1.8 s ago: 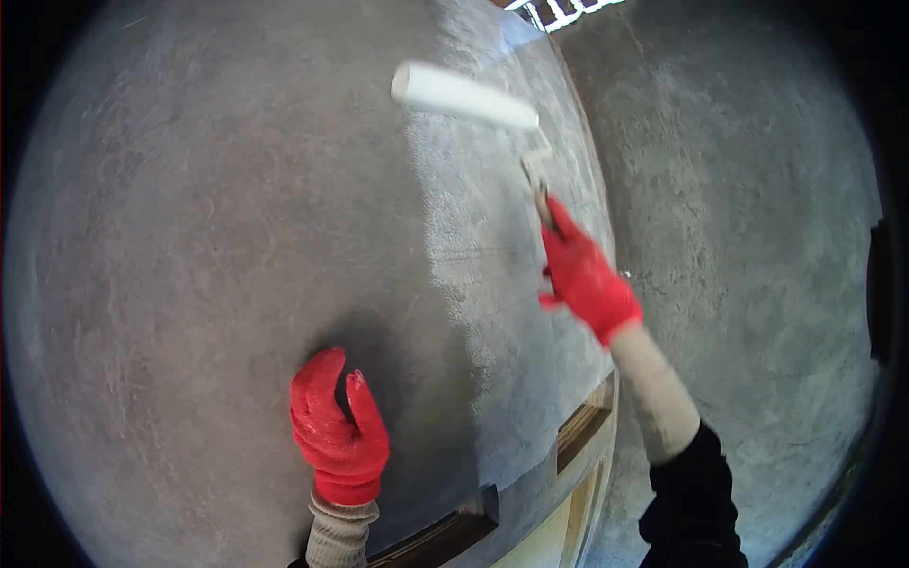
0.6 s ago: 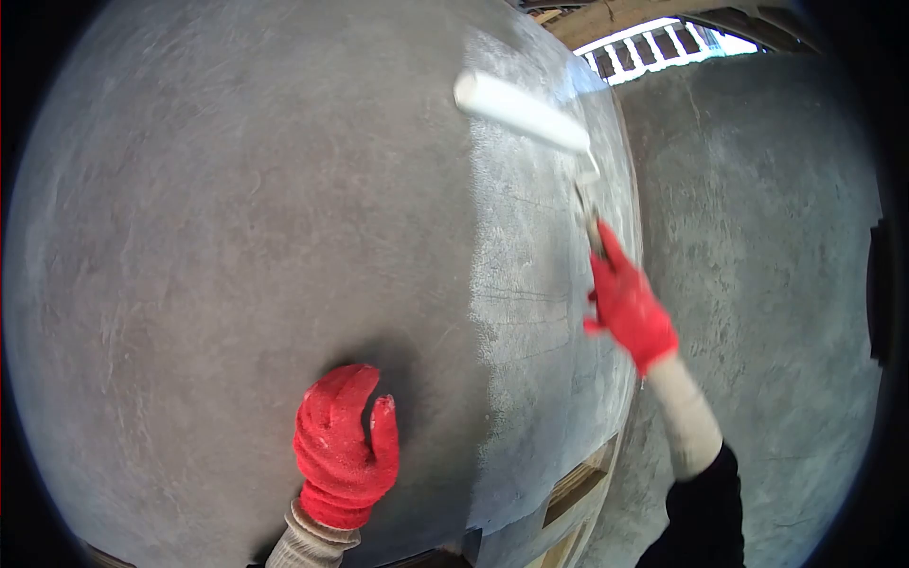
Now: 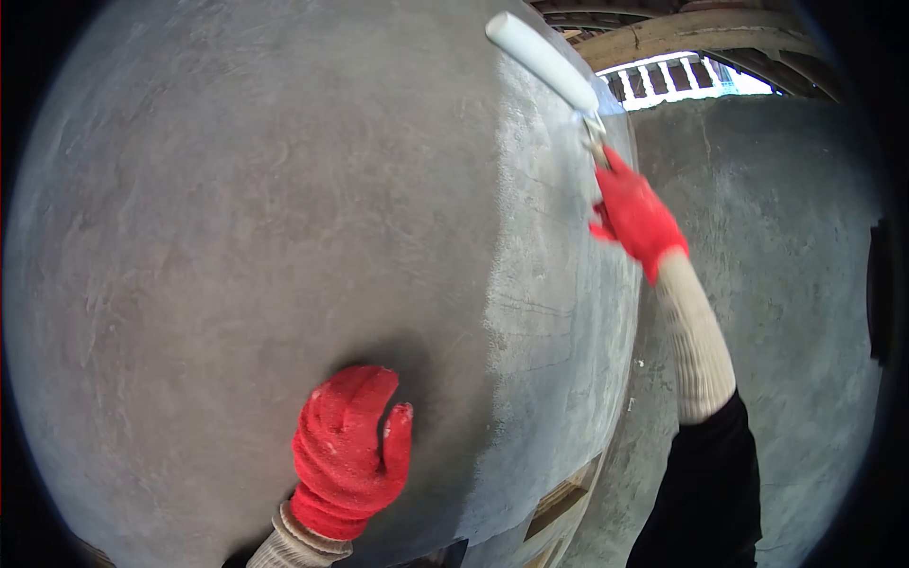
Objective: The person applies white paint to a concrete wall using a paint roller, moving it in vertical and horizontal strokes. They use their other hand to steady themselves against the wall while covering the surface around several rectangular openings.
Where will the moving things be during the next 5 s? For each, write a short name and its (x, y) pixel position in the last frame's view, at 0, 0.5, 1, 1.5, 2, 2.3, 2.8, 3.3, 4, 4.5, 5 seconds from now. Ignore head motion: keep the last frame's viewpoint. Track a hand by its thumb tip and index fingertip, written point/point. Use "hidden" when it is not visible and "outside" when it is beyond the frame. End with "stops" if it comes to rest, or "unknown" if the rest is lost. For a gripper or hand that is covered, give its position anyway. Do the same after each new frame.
white paint roller: (545, 64) (537, 68) (535, 68) (534, 59) (528, 27) (528, 47) (523, 16) (531, 17) (522, 11) (519, 20) (526, 29)
right hand: (601, 175)/(598, 161) (597, 202)/(596, 180) (590, 193)/(597, 171) (584, 184)/(592, 162) (565, 131)/(561, 118) (566, 161)/(566, 140) (559, 90)/(561, 87) (553, 93)/(551, 86) (561, 99)/(557, 91) (562, 121)/(569, 104) (561, 142)/(570, 121)

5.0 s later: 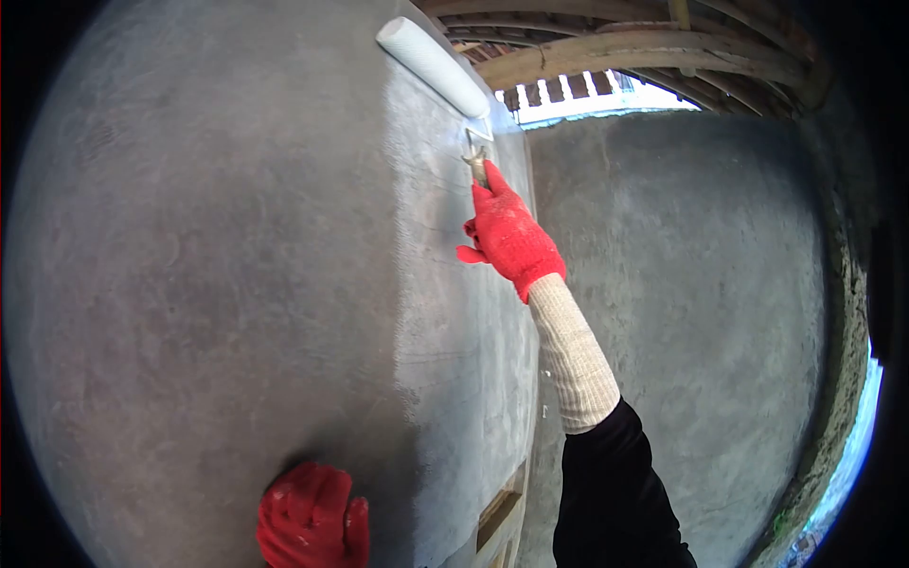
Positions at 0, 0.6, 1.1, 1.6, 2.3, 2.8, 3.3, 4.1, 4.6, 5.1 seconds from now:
white paint roller: (436, 68) (470, 108) (469, 124) (447, 94) (432, 66) (434, 30) (437, 25) (466, 12) (446, 30) (442, 37)
right hand: (462, 195)/(472, 167) (477, 201)/(479, 178) (495, 236)/(492, 192) (497, 191)/(498, 164) (483, 174)/(483, 152) (469, 108)/(473, 95) (467, 98)/(474, 91) (493, 84)/(486, 99) (478, 85)/(472, 94) (474, 102)/(478, 88)

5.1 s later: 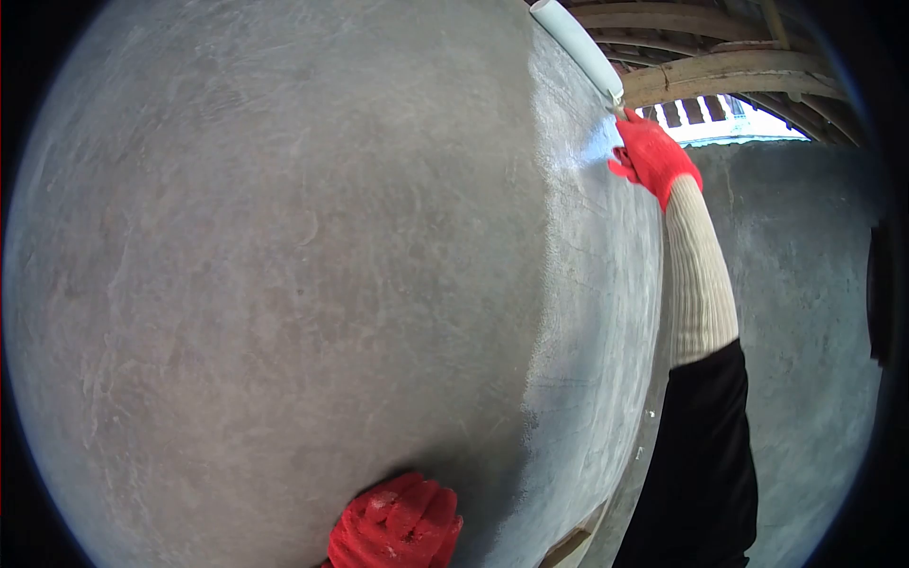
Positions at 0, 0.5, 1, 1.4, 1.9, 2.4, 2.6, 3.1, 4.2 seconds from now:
white paint roller: (579, 50) (604, 205) (520, 474) (548, 426) (546, 538) (621, 386) (572, 471) (611, 394) (654, 331)
left hand: (450, 519)/(456, 498) (440, 520)/(455, 499) outside/(444, 553) outside/(563, 552) outside (617, 552)/(611, 535) outside/(596, 564) outside outside
right hand: (617, 120)/(618, 106) (617, 378)/(630, 339) outside/(569, 557) (562, 560)/(584, 529) outside (634, 500)/(633, 484) (592, 564)/(597, 548) (622, 508)/(622, 493) (661, 426)/(657, 418)

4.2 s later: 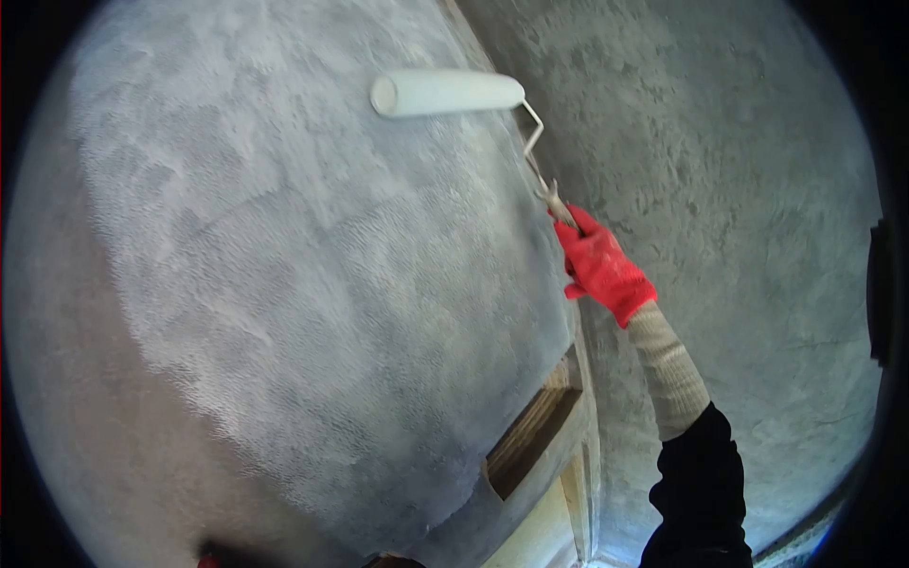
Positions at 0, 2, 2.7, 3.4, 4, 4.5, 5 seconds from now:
white paint roller: (450, 92) outside (171, 59) (421, 470) (420, 538) (406, 532) (407, 541)
left hand: outside/(214, 560) outside/(232, 560) outside/(226, 561) outside outside (454, 559)/outside (443, 565)/outside
right hand: (560, 231)/(558, 218) (287, 2)/outside (301, 192)/(342, 153) outside/(504, 536) outside outside outside

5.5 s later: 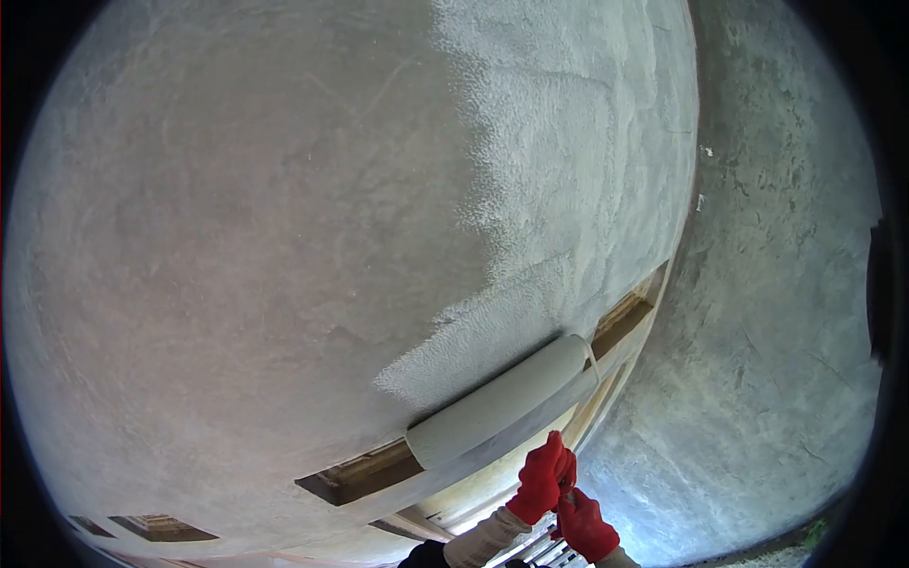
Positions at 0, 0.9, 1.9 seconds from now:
white paint roller: (498, 402) (481, 373) (543, 363)
left hand: (550, 427)/(549, 469) (544, 418)/(537, 466) (590, 397)/(587, 439)
right hand: (557, 496)/(554, 501) (538, 490)/(530, 494) (585, 463)/(578, 466)

